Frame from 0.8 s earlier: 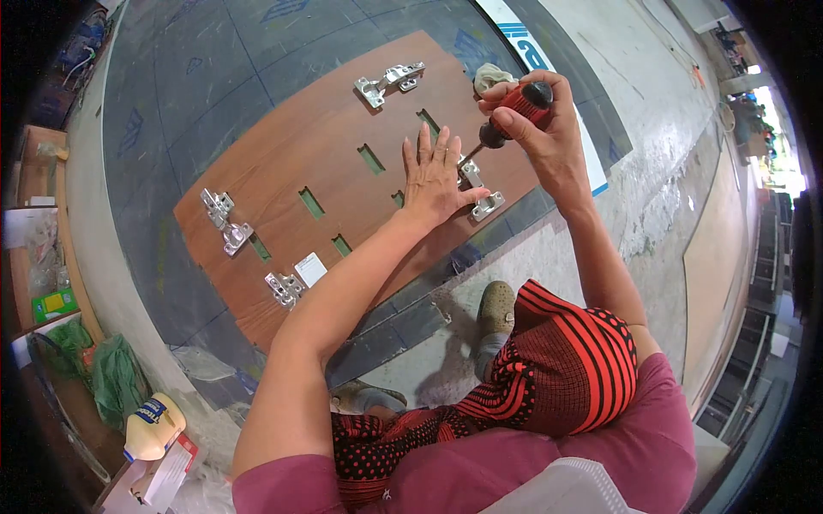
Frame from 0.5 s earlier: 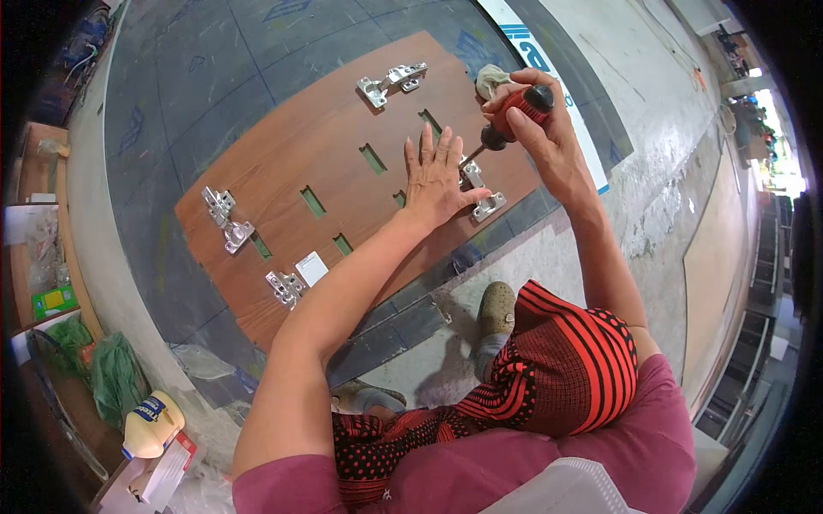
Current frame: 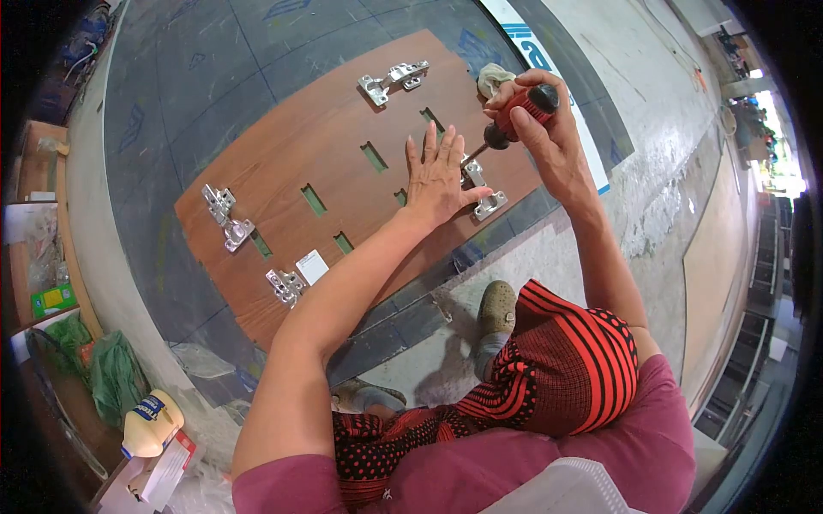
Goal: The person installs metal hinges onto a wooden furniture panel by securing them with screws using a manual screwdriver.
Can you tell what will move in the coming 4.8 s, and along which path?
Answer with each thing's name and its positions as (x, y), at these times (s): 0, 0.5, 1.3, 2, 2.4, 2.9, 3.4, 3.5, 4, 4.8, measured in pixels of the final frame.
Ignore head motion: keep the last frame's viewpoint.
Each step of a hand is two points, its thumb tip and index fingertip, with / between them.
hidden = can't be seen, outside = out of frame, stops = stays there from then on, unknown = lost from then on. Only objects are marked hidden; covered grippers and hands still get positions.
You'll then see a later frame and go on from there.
red and black screwdriver: (516, 120) (518, 120) (511, 116) (511, 119) (511, 120) (516, 119) (503, 125) (503, 125) (509, 128) (514, 139)
right hand: (513, 110)/(514, 78) (491, 123)/(516, 87) (495, 128)/(502, 91) (488, 129)/(515, 90) (489, 126)/(515, 90) (496, 120)/(518, 91) (493, 141)/(498, 94) (490, 140)/(498, 94) (501, 129)/(503, 87) (510, 129)/(519, 103)

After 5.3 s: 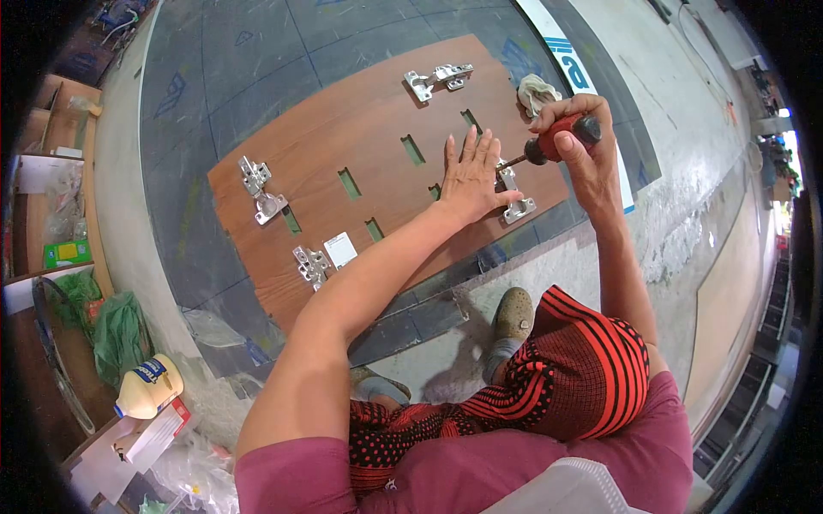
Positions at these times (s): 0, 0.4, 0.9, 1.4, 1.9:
red and black screwdriver: (552, 144) (543, 147) (549, 142) (539, 140) (534, 151)
right hand: (553, 134)/(563, 109) (564, 145)/(554, 100) (542, 144)/(545, 109) (529, 146)/(535, 114) (522, 161)/(528, 108)

